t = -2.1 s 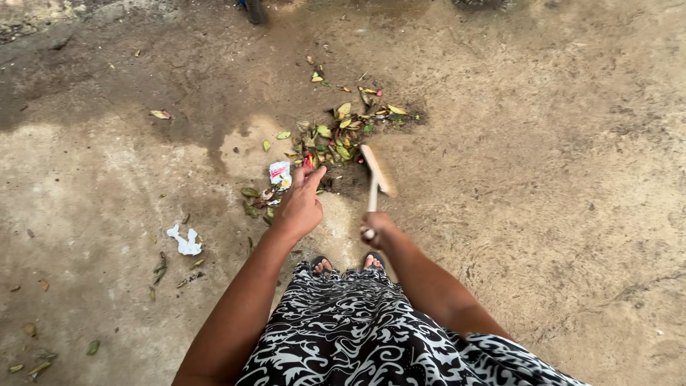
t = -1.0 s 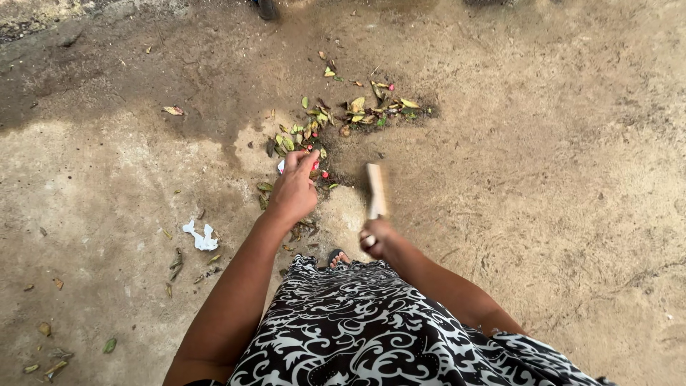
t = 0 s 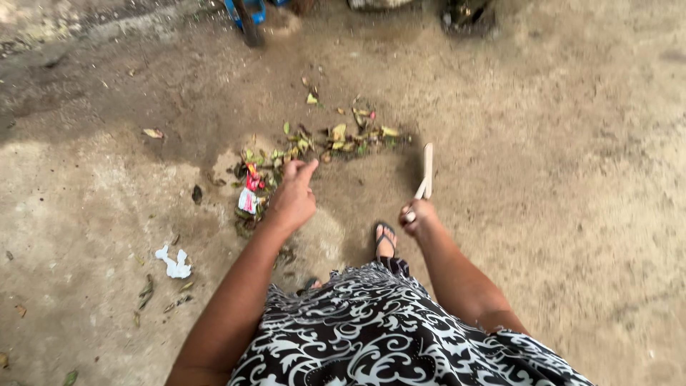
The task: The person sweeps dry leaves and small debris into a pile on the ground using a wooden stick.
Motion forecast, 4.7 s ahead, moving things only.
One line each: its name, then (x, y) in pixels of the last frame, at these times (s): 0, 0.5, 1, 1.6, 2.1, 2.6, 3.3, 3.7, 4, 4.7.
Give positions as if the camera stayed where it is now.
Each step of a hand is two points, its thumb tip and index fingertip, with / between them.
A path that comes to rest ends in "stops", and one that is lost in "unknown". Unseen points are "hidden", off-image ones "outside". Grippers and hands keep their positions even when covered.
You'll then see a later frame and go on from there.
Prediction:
wooden-handled broom: (424, 182) (369, 160) (479, 124) (394, 130) (452, 112) (382, 116) (374, 96) (359, 95) (370, 109) (307, 93)
pile of dry leaves and debris: (289, 155) (328, 126) (348, 115) (351, 111) (347, 104) (324, 116) (276, 129) stops
left hand: (307, 193)/(313, 161) (370, 141)/(373, 111) (392, 127)/(397, 97) (399, 115)/(403, 87) (393, 107)/(394, 80) (389, 97)/(391, 69) (333, 89)/(338, 63) (314, 88)/(314, 61) (299, 97)/(300, 68) (274, 108)/(270, 79)
right hand: (409, 203)/(410, 201) (402, 185)/(400, 185) (472, 151)/(470, 151) (423, 162)/(418, 155) (443, 135)/(440, 138) (419, 144)/(416, 143) (384, 124)/(383, 125) (387, 126)/(385, 127) (372, 135)/(372, 140) (332, 125)/(329, 125)

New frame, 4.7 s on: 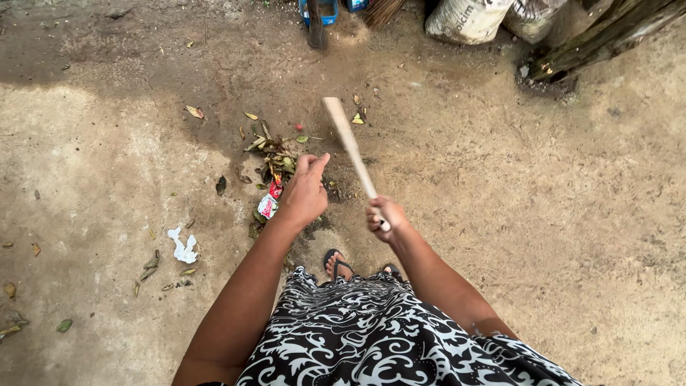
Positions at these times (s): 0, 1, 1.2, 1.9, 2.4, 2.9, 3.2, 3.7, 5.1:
wooden-handled broom: (356, 160) (356, 172) (394, 184) (317, 202) (328, 210) (436, 136) (517, 131) (420, 124) (436, 61)
pile of dry leaves and debris: (277, 166) (277, 166) (277, 166) (249, 172) (263, 169) stops
left hand: (318, 189)/(323, 155) (316, 183)/(321, 149) (311, 184)/(317, 149) (305, 188)/(309, 155) (321, 183)/(324, 151) (394, 142)/(399, 111) (411, 128)/(416, 97) (437, 109)/(440, 80) (395, 109)/(394, 75)
right hand: (372, 201)/(369, 198) (376, 206)/(371, 208) (377, 214)/(373, 216) (338, 231)/(336, 233) (339, 232)/(340, 233) (448, 181)/(442, 179) (502, 154)/(500, 157) (439, 155)/(436, 155) (440, 101)/(439, 102)

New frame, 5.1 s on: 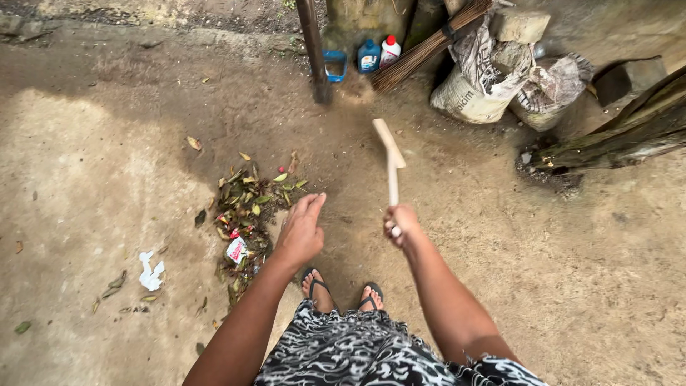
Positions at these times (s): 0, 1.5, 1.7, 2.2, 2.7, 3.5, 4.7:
wooden-handled broom: (391, 169) (356, 164) (368, 158) (322, 162) (339, 194) (335, 167) (260, 205)
left hand: (316, 229)/(320, 195) (263, 197)/(266, 164) (255, 193)/(257, 161) (241, 195)/(245, 164) (227, 197)/(229, 165) (216, 200)/(216, 167) (209, 205)/(206, 174)
right hand: (389, 208)/(388, 210) (395, 200)/(389, 198) (380, 199)/(382, 199) (353, 200)/(350, 201) (322, 220)/(325, 223) (323, 197)/(323, 201) (263, 230)/(262, 234)

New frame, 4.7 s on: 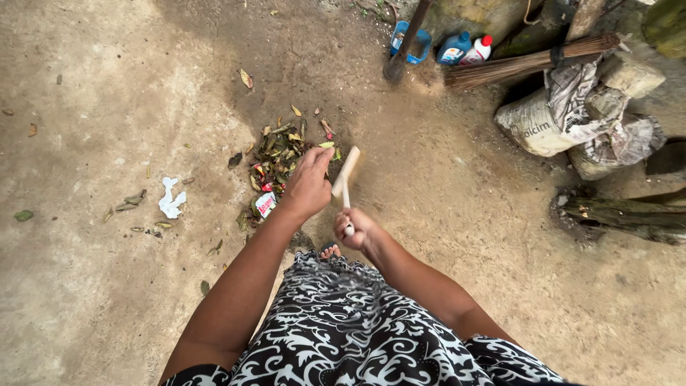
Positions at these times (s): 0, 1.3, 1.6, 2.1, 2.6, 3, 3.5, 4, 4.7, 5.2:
wooden-handled broom: (345, 186) (407, 111) (467, 91) (447, 88) (423, 85) (369, 27) (352, 38) (324, 35) (377, 164) (343, 77)
left hand: (324, 181)/(329, 148) (404, 101)/(405, 68) (417, 86)/(415, 52) (400, 78)/(399, 45) (369, 49)/(370, 16) (329, 49)/(326, 14) (300, 55)/(284, 20) (329, 95)/(296, 78) (365, 174)/(326, 169) (368, 187)/(330, 180)
right hand: (340, 211)/(340, 215) (443, 149)/(442, 150) (467, 119)/(461, 122) (451, 125)/(452, 128) (417, 110)/(417, 112) (391, 67)/(397, 71) (373, 52)/(381, 51) (379, 61)/(381, 61) (397, 138)/(400, 140) (381, 92)/(383, 89)

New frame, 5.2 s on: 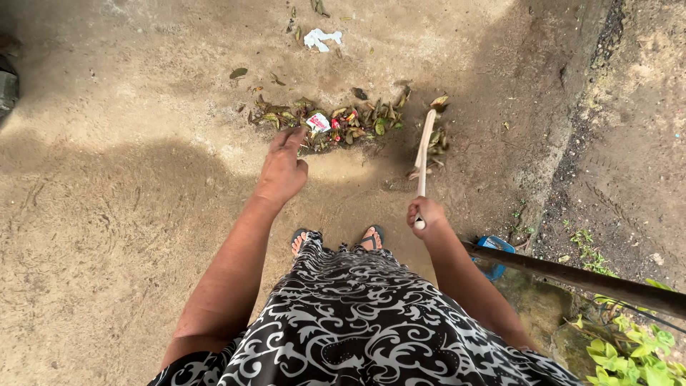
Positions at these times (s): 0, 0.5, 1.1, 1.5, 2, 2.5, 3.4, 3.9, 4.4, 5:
wooden-handled broom: (423, 161) (298, 178) (314, 159) (322, 141) (249, 180) (324, 134) (312, 107) (243, 96) (231, 114) (171, 107)
pile of dry leaves and debris: (348, 123) (321, 125) (337, 119) (343, 118) (308, 113) (336, 118) (353, 95) (385, 116) stops
white wrapper with pink print: (317, 123) (317, 123) (330, 114) (386, 94) (392, 93) stops
red wrapper: (334, 125) (334, 125) (348, 115) (375, 106) (384, 106) stops
left hand: (295, 164)/(300, 126) (254, 168)/(253, 132) (207, 171)/(206, 134) (202, 163)/(203, 124) (192, 161)/(196, 118) (182, 159)/(182, 120) (173, 131)/(173, 94) (172, 106)/(174, 67) (99, 85)/(103, 45) (89, 75)/(99, 38)
right hand: (413, 202)/(415, 203) (331, 214)/(336, 216) (340, 180)/(338, 181) (324, 185)/(323, 187) (284, 211)/(283, 212) (319, 174)/(319, 174) (319, 130)/(317, 132) (262, 132)/(260, 135) (256, 130)/(254, 133) (198, 137)/(198, 138)

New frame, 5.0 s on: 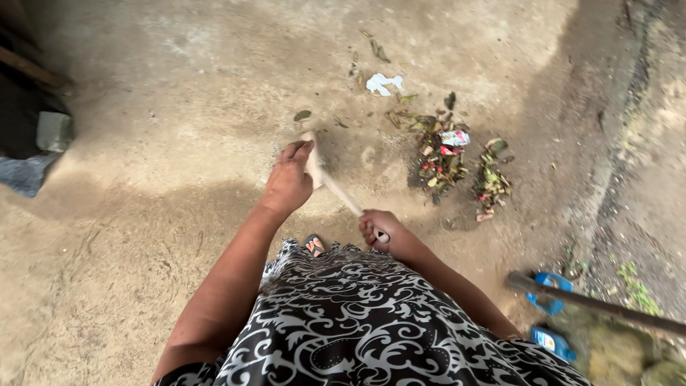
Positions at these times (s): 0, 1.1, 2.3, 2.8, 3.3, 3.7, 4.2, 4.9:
wooden-handled broom: (333, 188) (277, 178) (273, 104) (358, 78) (239, 47) (263, 43) (314, 32) (404, 54)
torn white paper scrap: (383, 84) (383, 84) (383, 84) (383, 84) (383, 84) (383, 84) (383, 84) outside
left hand: (300, 176)/(311, 140) (254, 152)/(260, 115) (247, 60)/(257, 29) (209, 34)/(226, 3) (188, 15)/outside (170, 16)/outside outside outside
right hand: (362, 218)/(359, 217) (309, 202)/(303, 204) (296, 118)/(293, 124) (339, 107)/(343, 110) (260, 79)/(258, 84) (287, 70)/(283, 70) (303, 71)/(307, 70) (402, 85)/(400, 88)

